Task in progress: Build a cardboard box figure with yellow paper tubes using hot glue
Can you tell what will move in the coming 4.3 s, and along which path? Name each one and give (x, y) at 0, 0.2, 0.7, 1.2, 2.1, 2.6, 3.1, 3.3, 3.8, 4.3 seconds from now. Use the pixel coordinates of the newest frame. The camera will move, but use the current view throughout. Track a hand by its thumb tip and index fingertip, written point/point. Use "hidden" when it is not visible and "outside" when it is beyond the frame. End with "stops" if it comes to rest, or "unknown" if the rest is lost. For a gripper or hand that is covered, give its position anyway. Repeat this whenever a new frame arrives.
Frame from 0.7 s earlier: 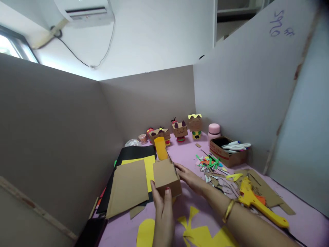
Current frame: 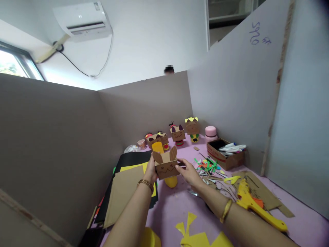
cardboard box head with ears on a yellow base: (167, 167) (167, 169) (166, 169) (165, 171) (169, 173) (170, 171) (169, 170) (165, 173) (165, 178) (176, 180)
left hand: (157, 151)/(162, 152) (156, 155)/(161, 155) (159, 171)/(157, 161) (167, 179)/(161, 165) (165, 192)/(160, 168) (168, 182)/(160, 160) (161, 173)/(156, 158) (164, 182)/(155, 163) (161, 190)/(154, 169) (138, 246)/(140, 201)
right hand: (174, 164)/(174, 160) (176, 168)/(176, 162) (170, 171)/(169, 157) (169, 179)/(170, 158) (174, 176)/(172, 159) (175, 171)/(172, 160) (177, 166)/(172, 163) (174, 169)/(169, 164) (167, 192)/(184, 160) (177, 191)/(184, 161)

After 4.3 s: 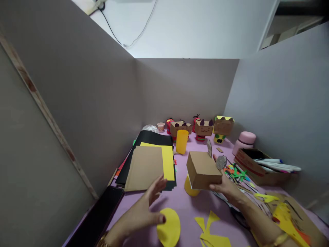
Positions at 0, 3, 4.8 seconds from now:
long yellow paper tube: (181, 141) (181, 141) (175, 139)
short capped yellow paper cylinder: (169, 228) (134, 190) (182, 155)
left hand: (166, 219)/(163, 177) (142, 196)/(127, 181) (170, 132)/(169, 130)

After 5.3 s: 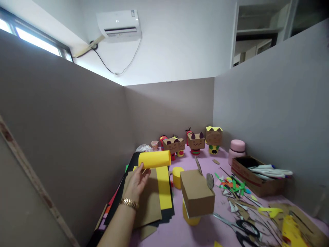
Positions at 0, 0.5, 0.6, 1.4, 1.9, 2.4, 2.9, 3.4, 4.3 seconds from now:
long yellow paper tube: (155, 159) (159, 209) (159, 204) (162, 199) (161, 200) (156, 201) (159, 205) outside outside
left hand: (143, 162)/(144, 161) (144, 218)/(143, 213) (144, 212)/(143, 208) (152, 203)/(152, 200) (152, 206)/(153, 202) (147, 206)/(148, 204) (142, 206)/(144, 202) outside outside/(160, 242)

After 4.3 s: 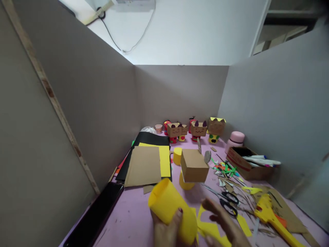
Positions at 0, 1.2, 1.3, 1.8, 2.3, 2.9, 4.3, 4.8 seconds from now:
long yellow paper tube: (173, 211) (165, 166) stops
left hand: (177, 204)/(158, 193) (168, 163)/(158, 164) (168, 163)/(158, 165) (170, 164)/(158, 164) (166, 163)/(155, 164) (163, 161)/(145, 164) (155, 166)/(147, 167) (157, 166)/(150, 164)
right hand: (209, 229)/(205, 199) (213, 156)/(200, 155) (211, 156)/(200, 155) (208, 156)/(200, 154) (215, 155)/(202, 154) (233, 162)/(217, 161) (184, 167)/(175, 153) (205, 189)/(201, 180)

